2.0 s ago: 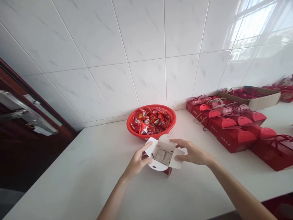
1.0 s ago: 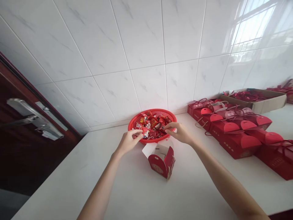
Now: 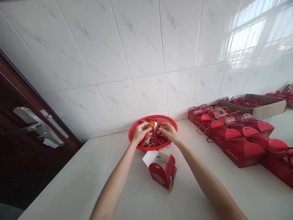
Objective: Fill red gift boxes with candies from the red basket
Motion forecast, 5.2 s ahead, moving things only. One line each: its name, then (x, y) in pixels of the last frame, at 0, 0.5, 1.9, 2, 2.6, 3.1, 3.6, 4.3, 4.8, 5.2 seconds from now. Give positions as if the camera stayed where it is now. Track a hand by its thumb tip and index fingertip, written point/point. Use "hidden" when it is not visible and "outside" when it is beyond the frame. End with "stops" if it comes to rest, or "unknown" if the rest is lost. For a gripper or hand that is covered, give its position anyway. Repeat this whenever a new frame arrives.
red and gold candy packet: (152, 125) (163, 126) (164, 125) (164, 125) (163, 125) (162, 129) stops
small red wrapped candy: hidden hidden hidden hidden (152, 131) (147, 122) (165, 126) hidden hidden hidden
left hand: (151, 128)/(151, 123) (153, 136)/(150, 133) (152, 142)/(155, 130) (152, 141)/(156, 131) (154, 135)/(158, 130) (151, 122)/(148, 121) (162, 130)/(165, 127) (147, 146)/(146, 150) (151, 147)/(157, 141) (150, 147)/(160, 144)
right hand: (158, 128)/(160, 125) (164, 125)/(166, 122) (165, 125)/(166, 122) (165, 125)/(166, 122) (165, 126)/(165, 122) (163, 128)/(164, 124) (167, 124)/(166, 122) (165, 124)/(166, 122) stops

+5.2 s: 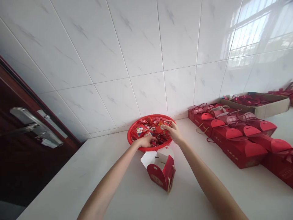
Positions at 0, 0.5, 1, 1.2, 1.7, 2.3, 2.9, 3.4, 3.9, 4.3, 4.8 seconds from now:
red and gold candy packet: (160, 128) (160, 128) (160, 128) (160, 128) (164, 127) (165, 126) (168, 123) (164, 129) (164, 130) (164, 132) (163, 133)
small dark red wrapped candy: hidden (152, 133) (147, 126) (142, 123) (150, 122) (148, 124) (146, 139) (151, 136) (148, 140) (149, 138) hidden
left hand: (149, 147)/(159, 143) (154, 141)/(158, 129) (152, 131)/(149, 121) (149, 126)/(143, 118) (158, 126)/(151, 115) (152, 124)/(152, 122) (150, 140)/(150, 135) (156, 140)/(154, 134) (154, 144)/(155, 140) (155, 141)/(155, 133) (154, 137)/(150, 135)
right hand: (162, 125)/(164, 122) (162, 124)/(164, 122) (162, 124)/(164, 122) (161, 125)/(163, 122) (158, 129)/(162, 123) (160, 127)/(163, 122) (163, 126)/(164, 119) (159, 136)/(158, 126) (157, 138)/(157, 127) (156, 142)/(155, 129) (157, 143)/(155, 127)

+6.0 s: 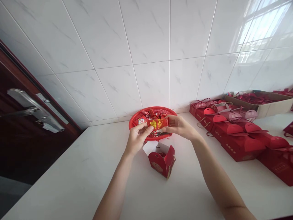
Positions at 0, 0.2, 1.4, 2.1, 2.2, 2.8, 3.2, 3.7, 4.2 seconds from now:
red gift box with gold emblem and rope handles: (162, 160) (162, 160) (162, 162) (163, 168) (163, 168) (163, 169) (163, 167) (167, 167) (166, 166)
red and gold candy packet: (157, 124) (157, 124) (163, 143) (157, 157) (158, 160) (158, 160) (158, 160) hidden hidden
left hand: (154, 127)/(155, 129) (157, 129)/(158, 128) (158, 149)/(143, 160) (151, 159)/(142, 161) (151, 159)/(141, 160) (152, 162)/(143, 164) (150, 157)/(146, 161) (160, 162)/(164, 160) (161, 165)/(162, 165)
right hand: (161, 130)/(160, 125) (162, 126)/(162, 123) (167, 145)/(164, 141) (162, 160)/(160, 163) (164, 157)/(164, 162) (156, 161)/(164, 165) (170, 156)/(167, 155) (172, 150)/(168, 144) (173, 146)/(173, 145)

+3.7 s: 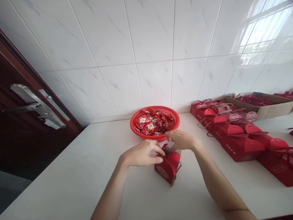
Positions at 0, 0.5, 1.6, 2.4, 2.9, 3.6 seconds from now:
red gift box with gold emblem and rope handles: (168, 165) (167, 164) (168, 159) (170, 159) (170, 157) (195, 157)
left hand: (162, 160)/(165, 159) (162, 163)/(163, 163) (165, 148)/(161, 151) (165, 135)/(167, 131) (169, 138)/(169, 132) (181, 149)/(171, 154)
right hand: (173, 149)/(169, 142) (174, 144)/(174, 143) (179, 157)/(183, 158) (169, 145)/(168, 144) (166, 139)/(172, 142) (208, 144)/(208, 148)

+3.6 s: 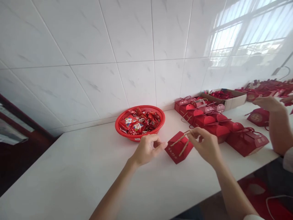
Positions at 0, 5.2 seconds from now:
red gift box with gold emblem and rope handles: (179, 148) (230, 144)
left hand: (167, 142)/(158, 149) (139, 142)/(135, 149)
right hand: (189, 134)/(189, 138) (156, 145)/(152, 143)

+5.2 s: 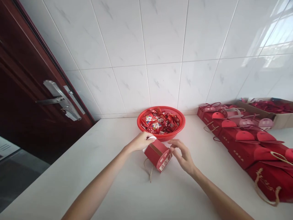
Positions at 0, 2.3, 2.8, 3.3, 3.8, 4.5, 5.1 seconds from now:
red and white wrapped candy: hidden hidden (168, 120) (165, 117) (161, 118) (157, 122) hidden
left hand: (156, 140)/(151, 145) (159, 131)/(161, 128) (166, 123)/(168, 125) (166, 117)/(166, 117) (158, 114)/(154, 116) (157, 124)/(159, 123) (160, 129)/(163, 127)

